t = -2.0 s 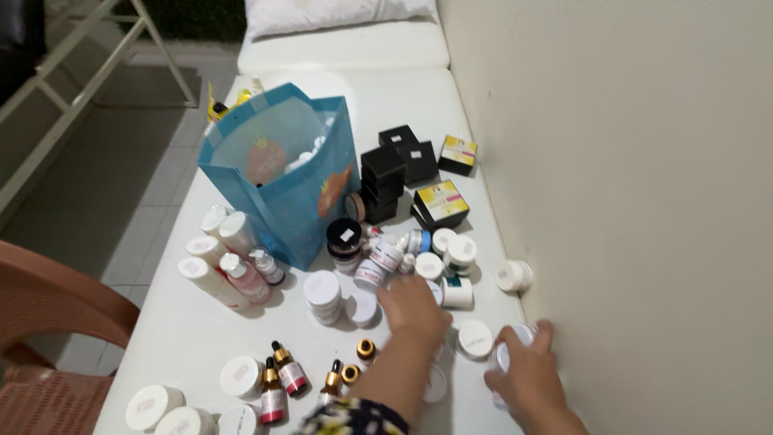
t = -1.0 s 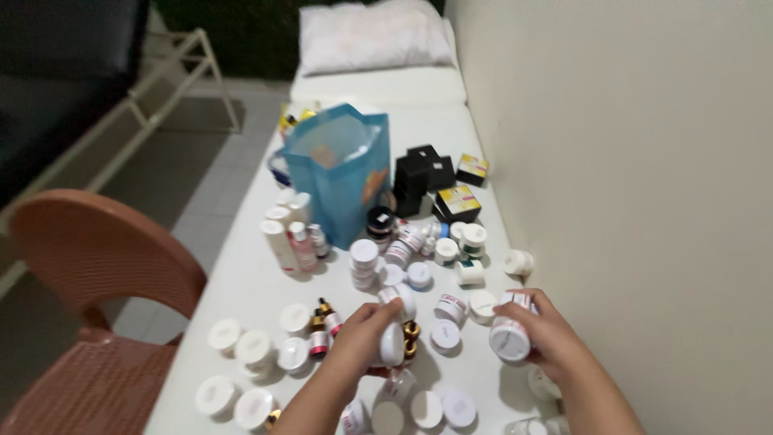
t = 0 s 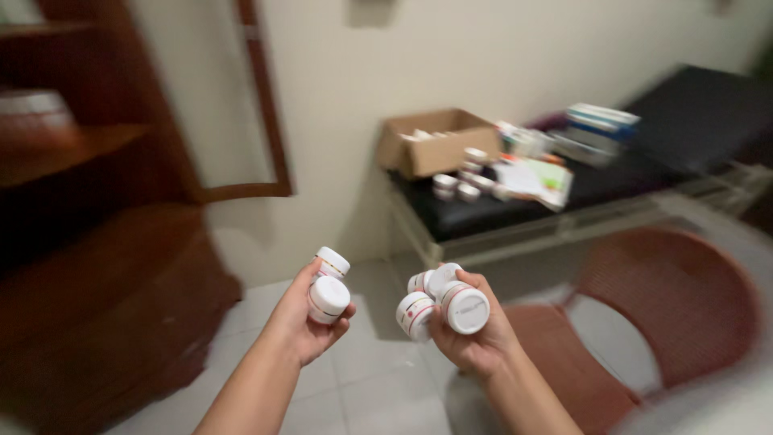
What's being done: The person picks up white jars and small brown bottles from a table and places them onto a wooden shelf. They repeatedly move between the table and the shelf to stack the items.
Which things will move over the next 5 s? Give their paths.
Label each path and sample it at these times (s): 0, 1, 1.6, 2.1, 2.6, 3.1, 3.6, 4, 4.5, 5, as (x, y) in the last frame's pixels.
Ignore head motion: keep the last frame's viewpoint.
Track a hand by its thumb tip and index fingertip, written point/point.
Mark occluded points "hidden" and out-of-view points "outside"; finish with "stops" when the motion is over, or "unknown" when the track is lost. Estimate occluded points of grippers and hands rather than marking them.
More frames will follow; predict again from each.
small white cream jar: (332, 262) outside outside outside outside outside outside outside outside outside
small white jar with gold band: (327, 298) outside outside outside outside outside outside outside outside outside
small white jar with red stripe: (415, 314) (18, 198) (70, 176) (57, 180) (58, 176) (40, 172) outside outside stops
small white jar with red stripe: (443, 279) (25, 180) hidden hidden hidden outside stops
small white jar with red stripe: (464, 308) (41, 187) (50, 173) (32, 185) stops
small white jar with red stripe: (420, 284) (27, 168) (48, 154) (24, 172) (27, 162) stops
left hand: (314, 259)/(334, 279) outside outside outside outside outside outside outside outside outside
right hand: (460, 270)/(445, 270) outside/(6, 166) (48, 180)/(32, 163) (30, 192)/(10, 179) (13, 186)/(7, 171) (31, 177)/(35, 159) outside outside outside outside

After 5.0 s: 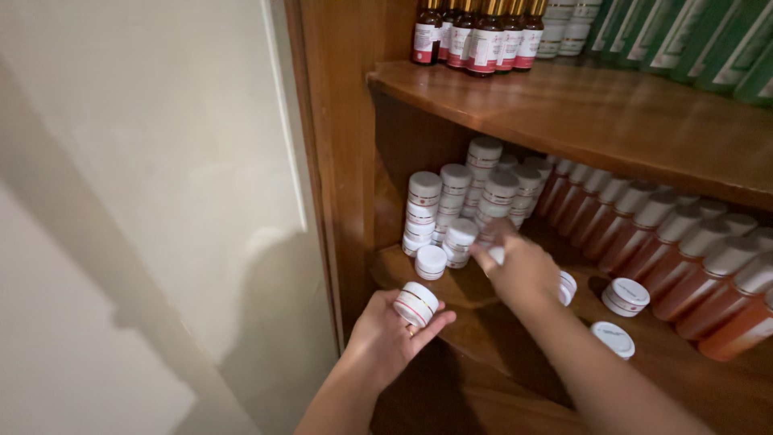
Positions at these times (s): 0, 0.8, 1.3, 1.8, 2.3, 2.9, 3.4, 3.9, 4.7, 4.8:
small white jar with gold band: (415, 304) (503, 281) outside outside (581, 8) (596, 15) stops
small white jar with red stripe: (494, 254) (565, 331) outside outside (610, 30) (622, 13) outside outside (572, 257) (542, 257)
left hand: (398, 292)/(424, 295) (499, 289)/(499, 256) (743, 89)/outside outside outside outside outside outside (579, 297)/(556, 219) (550, 295)/(531, 228)
right hand: (473, 250)/(489, 232) (580, 295)/(544, 300) (746, 87)/(722, 12) outside (565, 29)/outside outside outside outside (649, 158)/(537, 208) (634, 178)/(533, 221)

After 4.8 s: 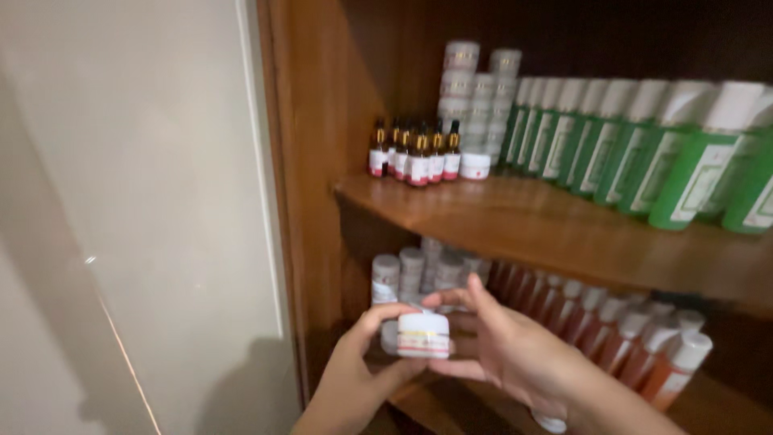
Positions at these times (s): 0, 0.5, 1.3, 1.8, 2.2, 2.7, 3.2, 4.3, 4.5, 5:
small white jar with red stripe: (423, 336) (434, 388) (457, 263) (466, 217) (466, 247) (471, 255) (463, 225) (447, 222) stops
small white jar with red stripe: (511, 349) (511, 349) (511, 349) (511, 349) (511, 349) (511, 349) (511, 349) (511, 349) (511, 349) (494, 348)
left hand: (425, 366)/(414, 314) (436, 409)/(429, 362) (414, 357)/(410, 360) (417, 350)/(408, 353) (419, 349)/(413, 350) (432, 329)/(428, 333) (431, 324)/(429, 328) (427, 324)/(428, 327) (424, 327)/(425, 332) (429, 330)/(428, 334)
right hand: (476, 279)/(424, 308) (443, 388)/(441, 367) (470, 229)/(477, 215) (469, 218)/(477, 211) (465, 251)/(478, 232) (475, 256)/(483, 239) (465, 227)/(465, 212) (472, 209)/(479, 197) (515, 289)/(519, 282) (497, 364)/(489, 323)

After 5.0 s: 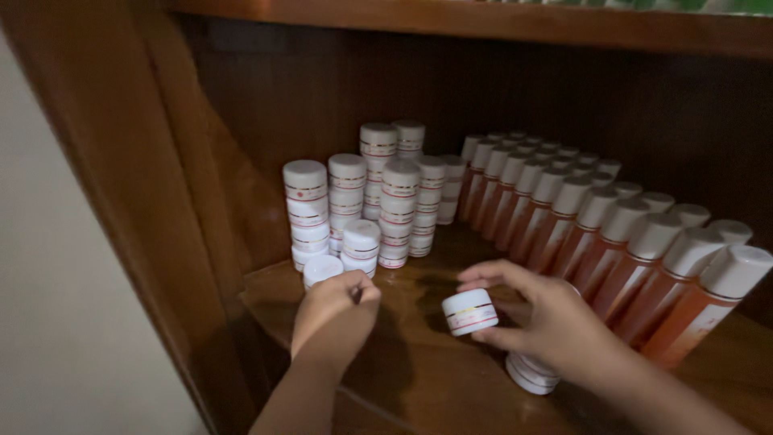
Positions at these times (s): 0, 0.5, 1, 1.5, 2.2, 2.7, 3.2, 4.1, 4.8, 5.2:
small white jar with red stripe: (470, 312) (388, 309) (273, 266) (283, 259) (289, 263) (282, 263) (279, 264) (279, 265) (257, 262) (252, 265)
small white jar with red stripe: (531, 372) (531, 372) (531, 372) (531, 372) (466, 331) (371, 303) (386, 285) (437, 291) (342, 216) (315, 229)
left hand: (373, 293)/(372, 299) (422, 321)/(386, 316) (338, 280)/(290, 251) (329, 267)/(287, 244) (325, 277)/(281, 242) (319, 277)/(281, 242) (319, 276)/(278, 243) (328, 271)/(280, 243) (315, 274)/(274, 243) (315, 277)/(270, 247)
right hand: (474, 335)/(460, 276) (417, 332)/(400, 287) (317, 281)/(317, 235) (472, 283)/(468, 265) (470, 355)/(468, 293) (373, 328)/(396, 279) (397, 298)/(398, 260) (456, 260)/(418, 280) (342, 241)/(356, 202) (330, 245)/(320, 211)

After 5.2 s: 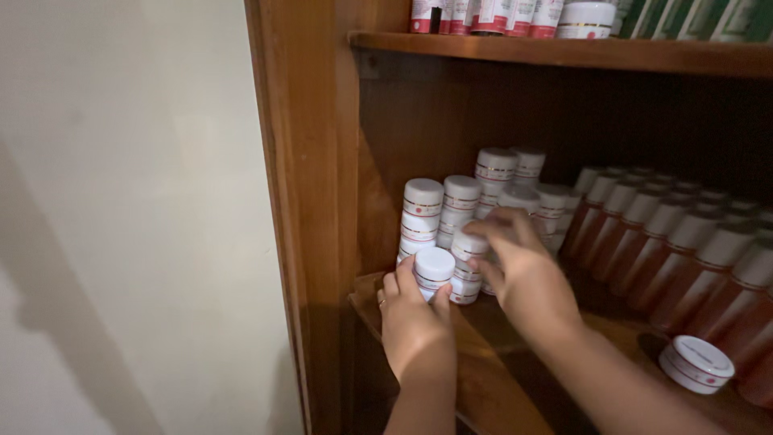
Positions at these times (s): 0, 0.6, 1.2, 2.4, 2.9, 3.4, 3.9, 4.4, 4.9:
small white jar with red stripe: (434, 267) (431, 265) (427, 265) (433, 265) (435, 263) (417, 261) stops
small white jar with red stripe: (697, 364) (697, 364) (697, 364) (697, 364) (648, 334) (446, 243) (416, 239) stops
left hand: (447, 289)/(409, 254) (443, 286)/(407, 251) (441, 286)/(406, 253) (446, 285)/(409, 252) (445, 281)/(411, 253) (439, 286)/(400, 253) (431, 292)/(395, 248) (426, 283)/(393, 230) (431, 286)/(389, 242)
right hand: (473, 261)/(469, 228) (483, 271)/(480, 224) (466, 256)/(485, 224) (526, 265)/(534, 225) (642, 310)/(656, 305) (435, 264)/(450, 222) (419, 262)/(431, 233) (428, 264)/(428, 229) (445, 267)/(456, 224)

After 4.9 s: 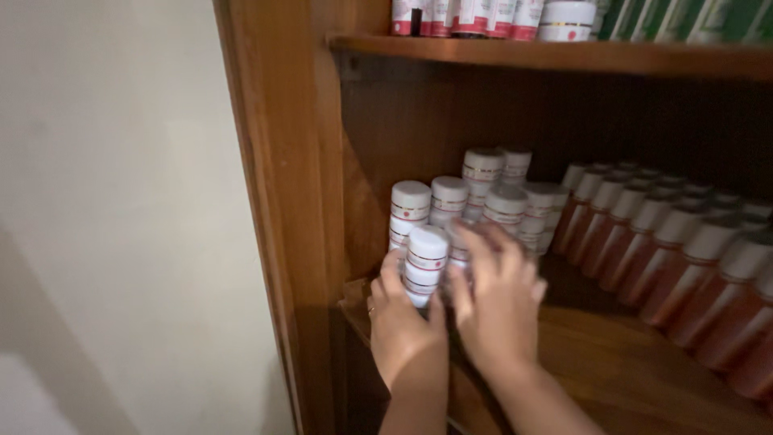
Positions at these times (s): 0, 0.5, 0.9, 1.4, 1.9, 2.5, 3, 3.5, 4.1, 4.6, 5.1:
left hand: (439, 293)/(395, 247) (433, 308)/(385, 250) (442, 337)/(352, 275) outside unknown
right hand: (453, 273)/(463, 229) (480, 292)/(495, 274) (485, 322)/(505, 306) outside/(411, 421) unknown

